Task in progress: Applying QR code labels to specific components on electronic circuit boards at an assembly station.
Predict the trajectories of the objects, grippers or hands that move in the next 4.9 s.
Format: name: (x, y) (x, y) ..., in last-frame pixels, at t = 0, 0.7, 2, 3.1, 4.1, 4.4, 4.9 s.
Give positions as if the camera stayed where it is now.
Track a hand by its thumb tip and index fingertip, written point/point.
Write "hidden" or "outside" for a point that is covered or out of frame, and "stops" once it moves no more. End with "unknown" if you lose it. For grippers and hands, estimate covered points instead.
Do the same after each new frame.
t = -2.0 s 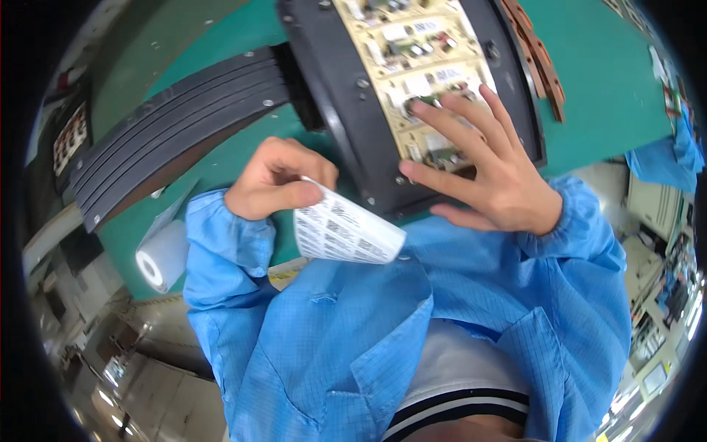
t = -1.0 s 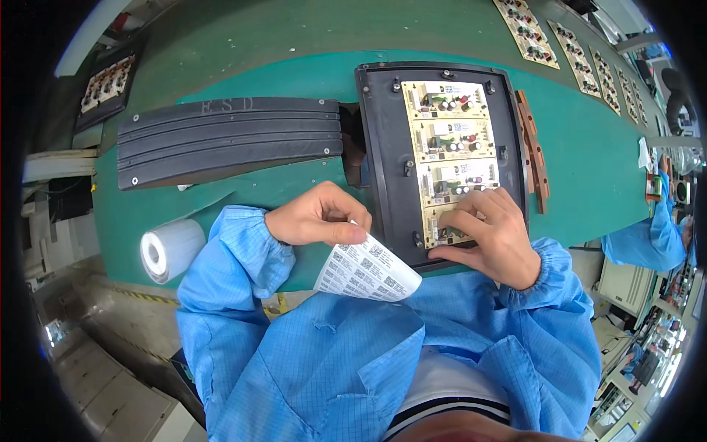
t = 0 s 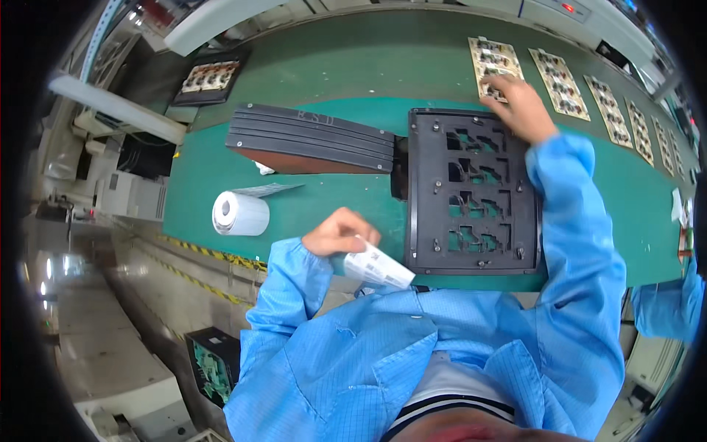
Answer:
white QR code label sheet: (378, 267) (348, 312) (311, 261) (295, 261) (317, 343) (317, 338) (371, 279)
cream circuit board panel: (210, 76) (210, 76) (217, 76) hidden (478, 191) (482, 184) (482, 184)
black board carrier tray: (210, 78) (210, 78) (216, 79) (307, 48) (475, 196) stops
left hand: (364, 247)/(357, 254) (313, 317)/(309, 313) (234, 92)/(228, 85) (290, 62)/(277, 53) (434, 270)/(433, 265) (409, 194)/(388, 192) (395, 169)/(375, 180)
right hand: (484, 97)/(487, 82) (388, 350)/(370, 297) (334, 274)/(338, 266) (327, 274)/(331, 267) (353, 343)/(352, 332) (355, 341)/(354, 328) (409, 299)/(410, 279)

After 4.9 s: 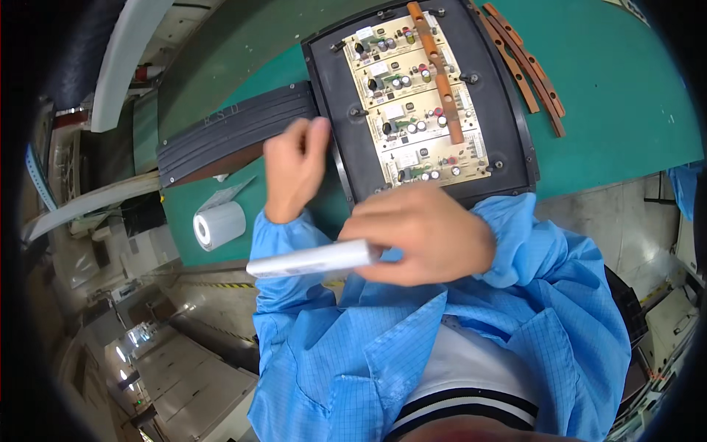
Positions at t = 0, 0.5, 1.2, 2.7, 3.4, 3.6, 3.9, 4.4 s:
white QR code label sheet: (313, 261) (330, 220) (373, 222) (335, 204) (343, 205) stops
small QR code sticker: hidden hidden (356, 193) (436, 149) stops
small QR code sticker: hidden hidden hidden (424, 119) (412, 103) (422, 100) (416, 100) (416, 100)
left hand: (321, 120)/(310, 140) (309, 239)/(294, 224) (355, 223)/(329, 229) (310, 166)/(316, 176) (321, 168)/(341, 170) (325, 171)/(342, 171) stops
right hand: (366, 266)/(358, 245) (366, 227)/(364, 202) (385, 192)/(348, 134) (459, 147)/(404, 104) (442, 90)/(379, 37) (440, 96)/(393, 36) (419, 63)/(393, 5) (429, 31)/outside

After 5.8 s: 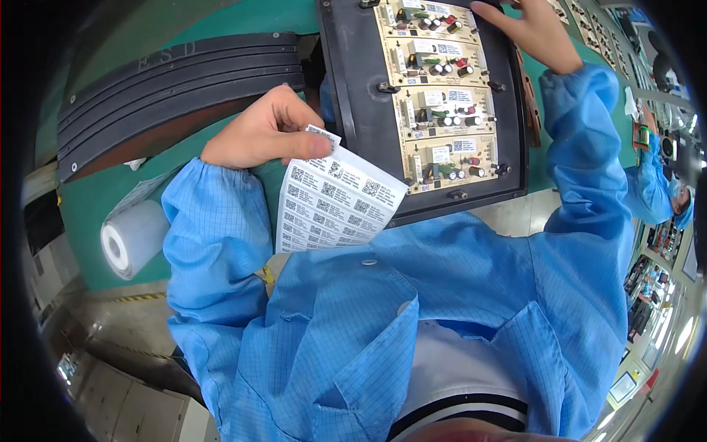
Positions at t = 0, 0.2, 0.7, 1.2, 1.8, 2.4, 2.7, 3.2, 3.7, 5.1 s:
white QR code label sheet: (335, 199) (333, 198) (332, 197) (322, 196) (314, 195) stops
cream circuit board panel: (440, 88) (440, 88) (440, 88) (440, 88) (440, 88) (440, 88) (440, 88) (440, 88) (440, 88) (488, 33)
left hand: (326, 149)/(329, 156) (326, 151)/(329, 158) (321, 148)/(297, 161) (303, 144)/(305, 152) (297, 140)/(268, 158) (300, 138)/(275, 158) (307, 144)/(281, 161) (305, 146)/(284, 160) (296, 150)/(301, 157) (295, 153)/(288, 156)
right hand: (488, 9)/outside outside (407, 60)/(389, 14) (440, 226)/(420, 183) (437, 212)/(427, 148) (519, 167)/(523, 100) (532, 111)/(547, 93) (510, 51)/(493, 18) (496, 33)/(482, 7) (655, 60)/(615, 21)

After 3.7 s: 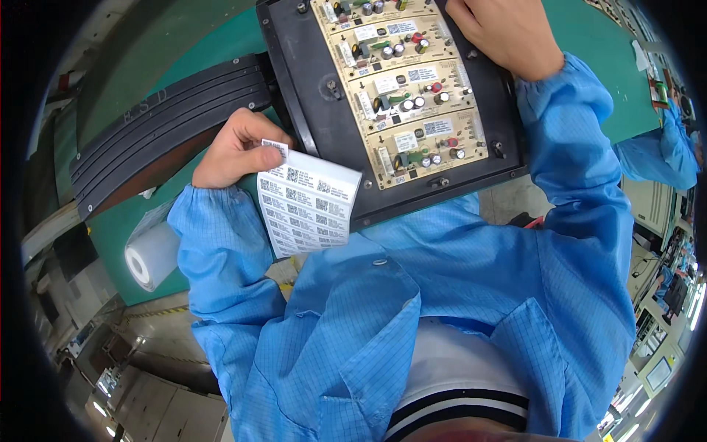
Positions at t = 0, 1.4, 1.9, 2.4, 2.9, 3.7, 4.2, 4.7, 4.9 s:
white QR code label sheet: (306, 202) (303, 204) (299, 206) (302, 211) (303, 209) (307, 206) (310, 201) (322, 188) (318, 202)
cream circuit board panel: (401, 71) outside outside outside outside outside hidden outside outside
left hand: (271, 163)/(284, 166) (271, 165)/(273, 167) (271, 166)/(263, 178) (272, 169)/(266, 179) (271, 168)/(268, 177) (282, 168)/(286, 165) (291, 154)/(303, 151) (308, 134)/(303, 145) (309, 144)/(305, 159)

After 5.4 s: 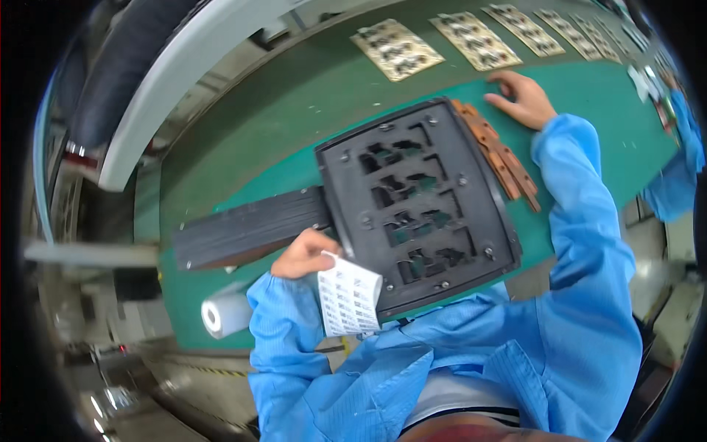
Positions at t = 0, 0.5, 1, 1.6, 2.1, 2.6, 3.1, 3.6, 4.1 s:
left hand: (331, 265)/(339, 261) (327, 264)/(329, 270) (332, 258)/(332, 263) (334, 261)/(333, 265) (336, 263)/(333, 266) (336, 264)/(329, 269) (334, 261)/(328, 266) (335, 261)/(326, 268) (338, 260)/(337, 265)
right hand: (493, 98)/(495, 80) (484, 103)/(477, 96) (491, 95)/(486, 91) (495, 93)/(490, 85) (489, 93)/(489, 92) (493, 96)/(491, 94) (493, 93)/(492, 92) (491, 104)/(489, 101) (494, 109)/(494, 109)

